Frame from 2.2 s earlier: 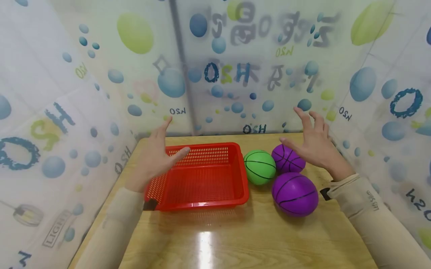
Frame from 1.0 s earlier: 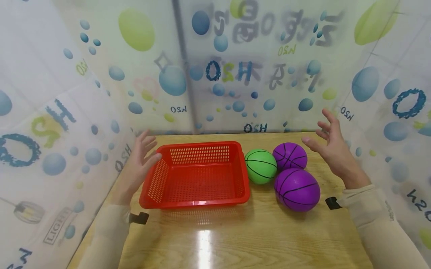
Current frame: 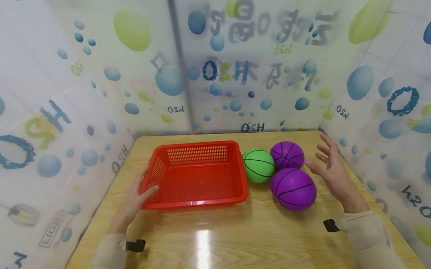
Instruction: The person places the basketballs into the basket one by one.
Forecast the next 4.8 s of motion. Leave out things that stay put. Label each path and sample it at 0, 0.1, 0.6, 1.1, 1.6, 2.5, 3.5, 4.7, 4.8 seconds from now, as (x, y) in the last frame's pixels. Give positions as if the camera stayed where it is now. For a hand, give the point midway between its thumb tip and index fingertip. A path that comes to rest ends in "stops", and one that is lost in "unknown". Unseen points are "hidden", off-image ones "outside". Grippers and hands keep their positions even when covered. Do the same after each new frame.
purple basketball: (294, 189) (294, 189) (295, 190) (295, 191) (299, 182) (259, 139) (219, 153) (207, 175) (216, 166)
right hand: (312, 147) (312, 151) (299, 174) (295, 179) (300, 171) (260, 130) (215, 145) (209, 170) (211, 167)

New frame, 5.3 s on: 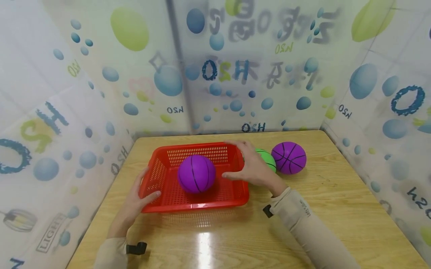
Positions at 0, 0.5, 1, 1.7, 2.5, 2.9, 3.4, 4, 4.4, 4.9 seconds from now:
purple basketball: (289, 158) (289, 158) (289, 158) (289, 158) (289, 158) (289, 158) (289, 158) (294, 160) (294, 160) (295, 148)
right hand: (220, 158) (239, 129) (265, 100) (293, 81) (292, 104) (291, 122) (287, 138) (284, 149) (286, 148) (290, 139)

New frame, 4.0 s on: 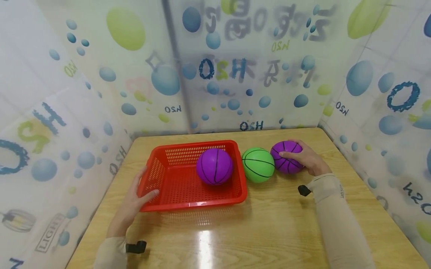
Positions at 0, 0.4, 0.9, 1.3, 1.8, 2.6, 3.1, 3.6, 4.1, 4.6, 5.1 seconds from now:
purple basketball: (288, 157) (288, 157) (290, 146) (290, 144) (289, 138) (282, 130) (281, 129) (272, 124) (251, 121) (220, 123) (196, 129)
right hand: (281, 147) (284, 146) (287, 137) (287, 134) (288, 127) (282, 117) (279, 117) (271, 112) (251, 110) (222, 112) (198, 119)

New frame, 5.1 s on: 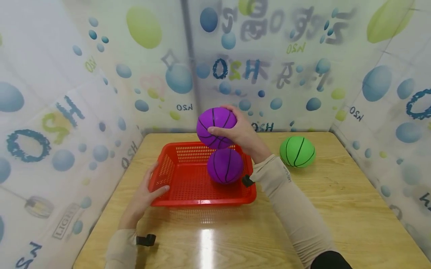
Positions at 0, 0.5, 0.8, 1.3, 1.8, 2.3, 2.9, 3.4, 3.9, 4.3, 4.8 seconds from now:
purple basketball: (217, 128) (198, 134) (191, 138) (180, 149) (179, 155) (183, 171) (189, 167) stops
right hand: (212, 118) (194, 123) (188, 128) (178, 141) (174, 150) (178, 153) (182, 146) (188, 132) (200, 111) (221, 86) (261, 64)

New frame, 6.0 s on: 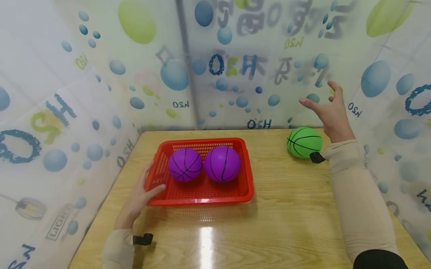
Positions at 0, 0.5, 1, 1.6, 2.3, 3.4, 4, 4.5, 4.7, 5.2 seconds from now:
green basketball: (304, 143) (304, 143) (302, 144) (305, 144) (305, 139) (277, 109) (241, 115) (209, 127) (203, 133) (199, 156)
right hand: (313, 88) (313, 112) (298, 130) (303, 135) (304, 128) (276, 98) (239, 106) (208, 118) (201, 126) (195, 149)

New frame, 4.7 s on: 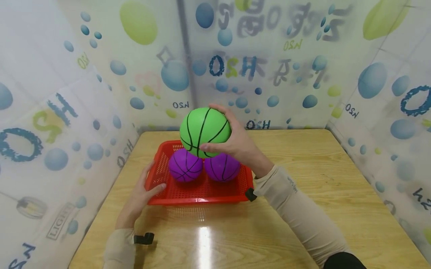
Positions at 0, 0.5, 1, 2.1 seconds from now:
green basketball: (205, 132) (201, 155) (199, 166) (197, 177)
right hand: (203, 125) (196, 148) (194, 160) (205, 154)

